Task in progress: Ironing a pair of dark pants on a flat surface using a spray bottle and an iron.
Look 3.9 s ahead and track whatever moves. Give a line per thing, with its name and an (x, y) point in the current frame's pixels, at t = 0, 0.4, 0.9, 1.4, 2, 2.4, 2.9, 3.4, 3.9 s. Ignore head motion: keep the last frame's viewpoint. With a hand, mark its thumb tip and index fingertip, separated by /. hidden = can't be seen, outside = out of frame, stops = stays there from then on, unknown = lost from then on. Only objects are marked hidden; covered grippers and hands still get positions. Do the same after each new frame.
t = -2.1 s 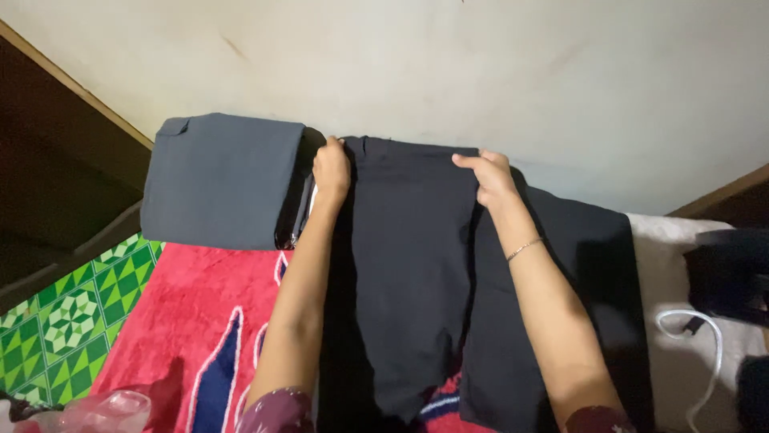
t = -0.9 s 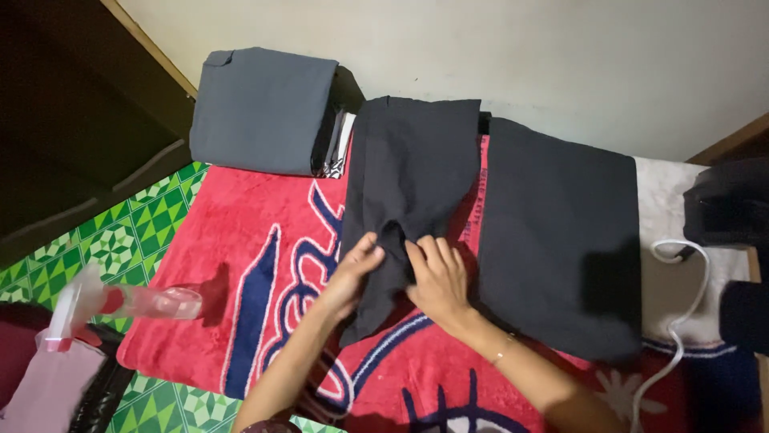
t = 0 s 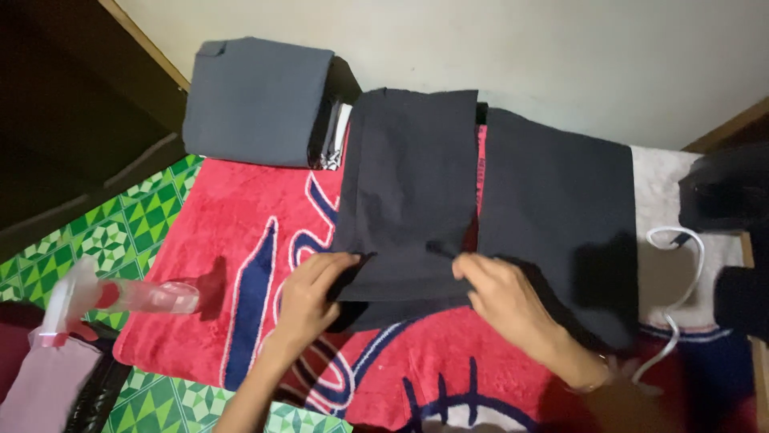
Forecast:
dark pants: (454, 210) (449, 219) (449, 227) (439, 216) (440, 213) (445, 213) (438, 218) (442, 223) (447, 227)
left hand: (332, 294)/(354, 257) (310, 323)/(329, 308) (363, 160)/(351, 164) (350, 101)/(346, 104) (353, 103)/(347, 104) (359, 94)/(360, 94) (344, 84)/(333, 81) (344, 87)/(343, 90) (340, 212)/(325, 210)
right hand: (472, 291)/(460, 272) (459, 355)/(443, 345) (494, 160)/(481, 159) (466, 103)/(464, 113) (461, 115)/(461, 108) (470, 101)/(470, 97) (480, 99)/(481, 94) (466, 113)/(484, 89) (467, 119)/(481, 105)

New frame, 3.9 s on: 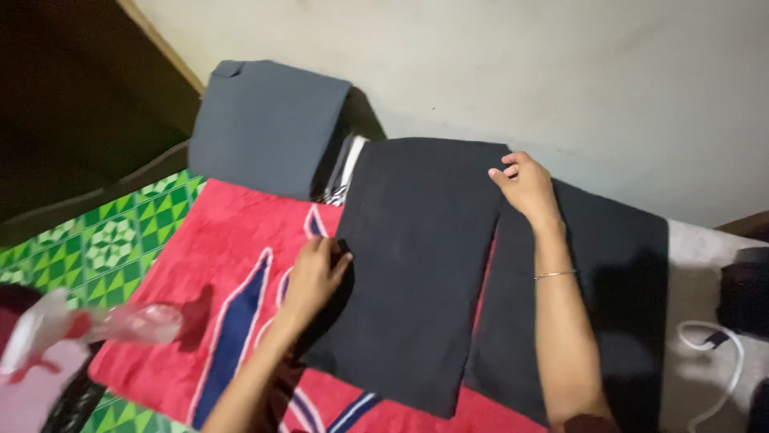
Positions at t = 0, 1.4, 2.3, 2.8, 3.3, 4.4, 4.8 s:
dark pants: (459, 283) (476, 281) (461, 277) (456, 266) (455, 267) (457, 263) (462, 267)
left hand: (349, 256)/(334, 251) (312, 351)/(323, 325) (367, 229)/(348, 227) (355, 231)/(345, 230) (353, 233)/(345, 230) (350, 233)/(341, 240) (372, 173)/(366, 173)
right hand: (493, 172)/(509, 159) (503, 411)/(481, 384) (416, 155)/(406, 152) (404, 144)/(401, 145) (405, 148)/(406, 148) (383, 147)/(372, 146) (522, 158)/(518, 151)

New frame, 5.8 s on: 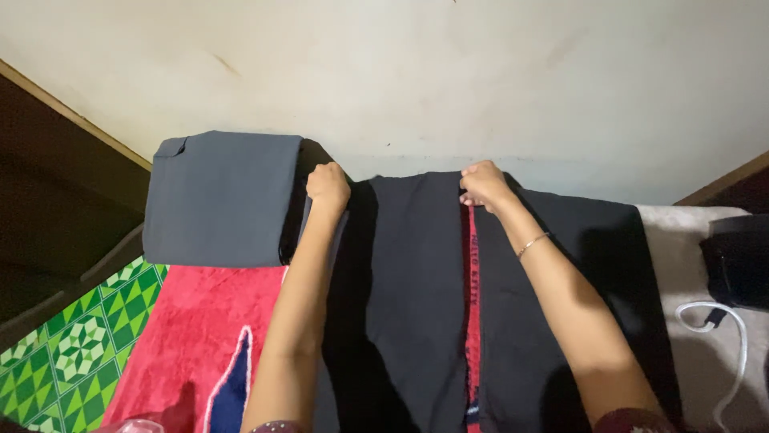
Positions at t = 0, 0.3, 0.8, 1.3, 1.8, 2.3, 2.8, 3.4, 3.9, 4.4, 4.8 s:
dark pants: (439, 303) (437, 303) (423, 298) (428, 306) (434, 297) (443, 316) (435, 316) stops
clear spray bottle with red nozzle: (135, 427) (135, 427) (135, 427) (135, 427) (135, 427) (135, 427) (135, 427) outside (434, 354) (471, 344) (458, 341)
left hand: (336, 180)/(334, 177) (339, 182)/(340, 180) (312, 171)/(303, 176) (310, 184)/(309, 176) (307, 273)/(299, 276) (318, 378)/(304, 365) outside (107, 416)/(57, 430) (413, 387)/(431, 338) (310, 290)/(297, 287) (309, 289)/(303, 286)
right hand: (463, 184)/(462, 184) (462, 191)/(457, 191) (470, 177)/(467, 178) (462, 185)/(479, 173) (444, 267)/(465, 279) (438, 400)/(440, 378) outside (457, 389)/(460, 391) (420, 367)/(418, 290) (447, 304)/(440, 278) (422, 299)/(424, 286)

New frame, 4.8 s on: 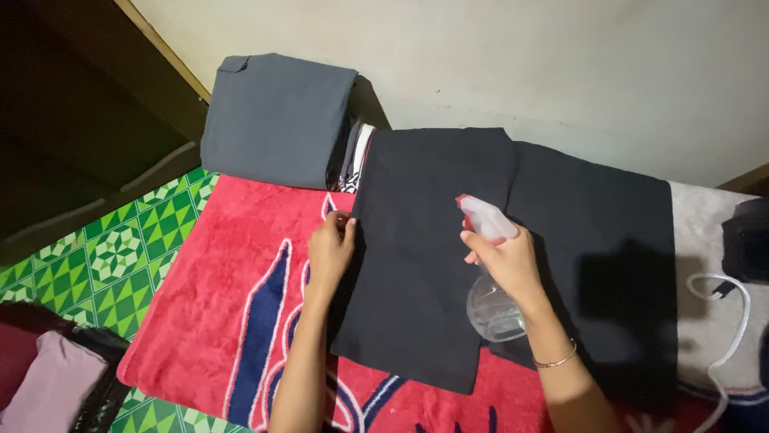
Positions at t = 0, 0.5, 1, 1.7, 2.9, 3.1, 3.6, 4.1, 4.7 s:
clear spray bottle with red nozzle: (495, 274) (496, 281) (547, 283) (592, 413) outside outside outside (600, 316) (306, 240)
left hand: (352, 219)/(346, 217) (354, 223)/(345, 219) (357, 227)/(345, 220) (342, 315)/(339, 305) (490, 379)/(514, 350) (489, 368)/(499, 350) (500, 385)/(501, 375) (571, 389)/(524, 291) (311, 251)/(297, 244)
right hand: (466, 233)/(468, 222) (462, 241)/(463, 218) (511, 241)/(513, 219) (526, 387)/(520, 358) outside/(724, 389) outside/(737, 390) (694, 318)/(693, 285) (547, 283)/(595, 244) (671, 286)/(741, 281)

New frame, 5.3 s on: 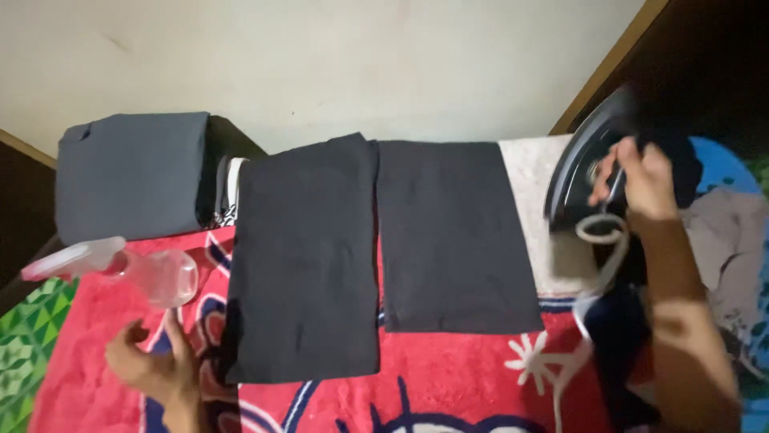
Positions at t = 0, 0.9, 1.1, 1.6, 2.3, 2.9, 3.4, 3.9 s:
black iron with white cord: (595, 168) (499, 198) (495, 171) (507, 215) (510, 223) (494, 161) (498, 196) (520, 279)
left hand: (172, 312)/(133, 328) (422, 247)/(402, 218) (412, 238)/(390, 208) (402, 232)/(401, 220) (402, 235)/(401, 223) (400, 237)/(402, 218) (397, 243)/(403, 223) (397, 242)/(401, 223)
right hand: (623, 145)/(612, 150) (502, 157)/(492, 168) (498, 123)/(488, 136) (505, 177)/(504, 191) (501, 212)/(537, 188) (485, 108)/(495, 137) (500, 151)/(492, 166) (528, 246)/(510, 256)

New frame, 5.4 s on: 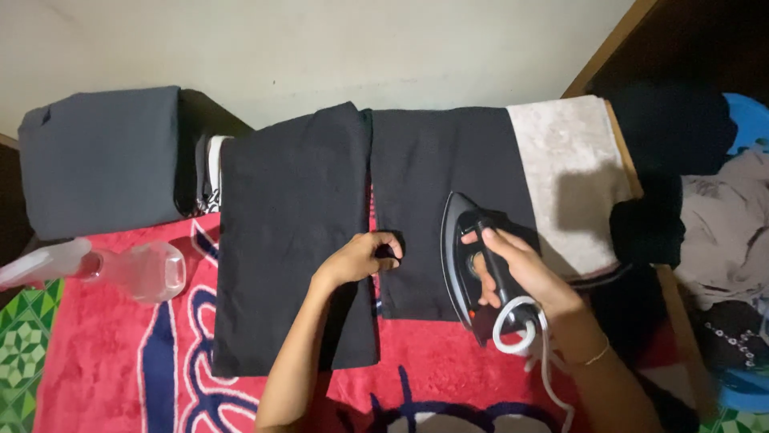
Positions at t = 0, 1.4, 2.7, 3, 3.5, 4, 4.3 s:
black iron with white cord: (483, 267) (427, 190) (428, 272) (416, 224) (421, 145) (468, 258) (475, 226)
left hand: (398, 264)/(400, 252) (386, 262)/(387, 260) (365, 221)/(367, 224) (369, 223)/(373, 228) (377, 227)/(375, 223) (396, 234)/(394, 209) (430, 240)/(407, 210)
right hand: (486, 228)/(464, 242) (428, 146)/(413, 163) (430, 236)/(414, 252) (419, 180)/(404, 196) (414, 90)/(414, 112) (472, 225)/(464, 241) (481, 184)/(469, 201)

